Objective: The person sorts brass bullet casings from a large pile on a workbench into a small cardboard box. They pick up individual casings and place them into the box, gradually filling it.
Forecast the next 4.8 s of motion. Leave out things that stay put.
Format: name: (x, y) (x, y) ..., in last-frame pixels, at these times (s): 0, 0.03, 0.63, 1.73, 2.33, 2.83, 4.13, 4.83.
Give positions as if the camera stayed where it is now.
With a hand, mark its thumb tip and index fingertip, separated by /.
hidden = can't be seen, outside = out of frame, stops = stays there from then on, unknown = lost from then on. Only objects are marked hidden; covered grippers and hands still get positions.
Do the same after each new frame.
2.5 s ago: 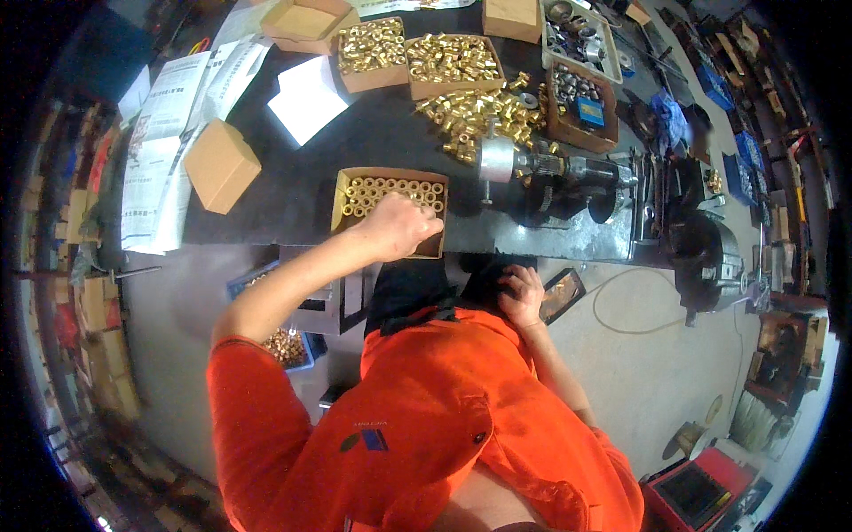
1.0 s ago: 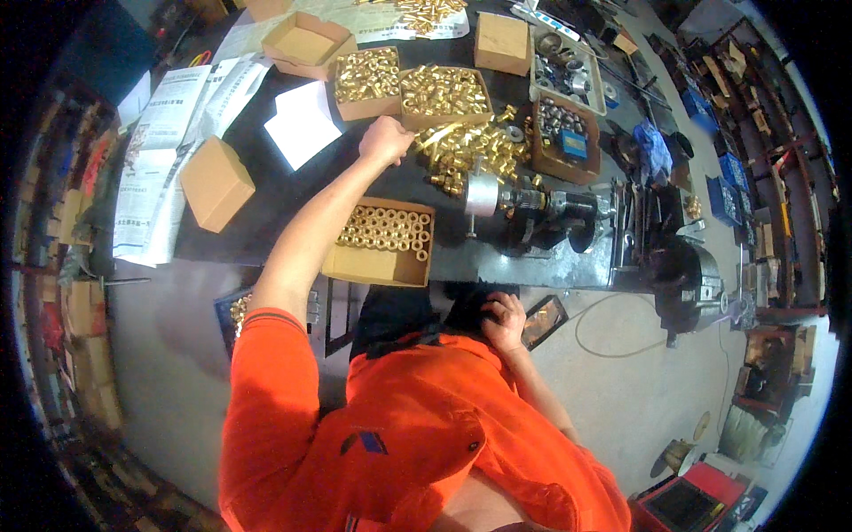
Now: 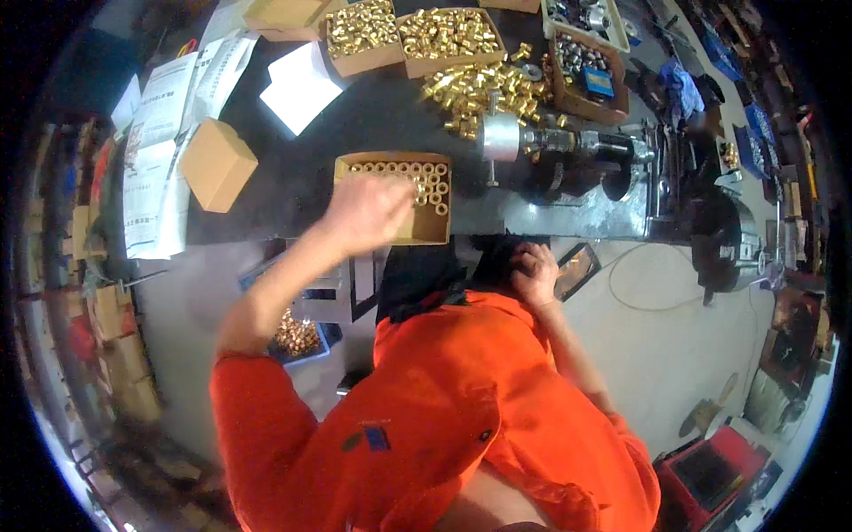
brass casing: (419, 190) (421, 198) (431, 208) stops
brass casing: hidden hidden hidden (429, 92) (404, 103) (416, 218) (418, 210) (418, 210)
left hand: (405, 189)/(402, 183) (409, 213)/(406, 208) (421, 217)/(414, 219) (419, 93)/(413, 94) (401, 105)/(396, 101) (407, 225)/(409, 219) (420, 107)/(414, 104) (426, 111)/(426, 103)

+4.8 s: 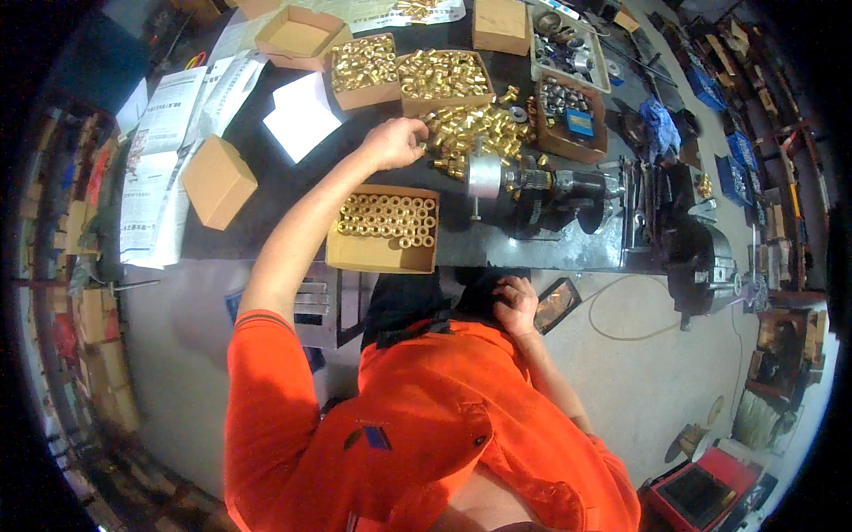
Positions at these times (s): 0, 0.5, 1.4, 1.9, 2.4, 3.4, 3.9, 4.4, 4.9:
brass casing: (425, 144) (420, 140) (392, 240) (394, 242) (397, 245) (404, 243) (405, 243) (399, 241) (394, 240)
left hand: (418, 148)/(419, 140) (414, 157)/(409, 150) (380, 246)/(384, 244) (379, 245)/(384, 241) (396, 252)/(393, 243) (403, 249)/(393, 247) (402, 249)/(393, 249) (405, 236)/(402, 227) (433, 158)/(435, 148)

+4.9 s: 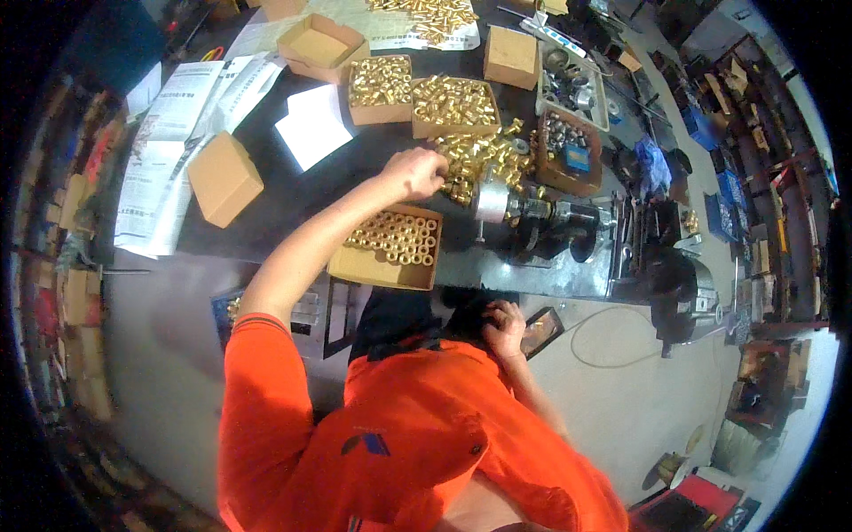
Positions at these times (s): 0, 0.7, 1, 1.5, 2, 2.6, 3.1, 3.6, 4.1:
brass casing: (446, 174) (451, 176) (444, 170) (367, 235) (378, 253) stops
left hand: (438, 181)/(440, 172) (442, 189)/(446, 181) (434, 185)/(429, 180) (360, 240)/(361, 233) (371, 262)/(371, 258) (377, 262)/(374, 256) (387, 250)/(385, 239) (440, 153)/(438, 152) (431, 156)/(430, 155)

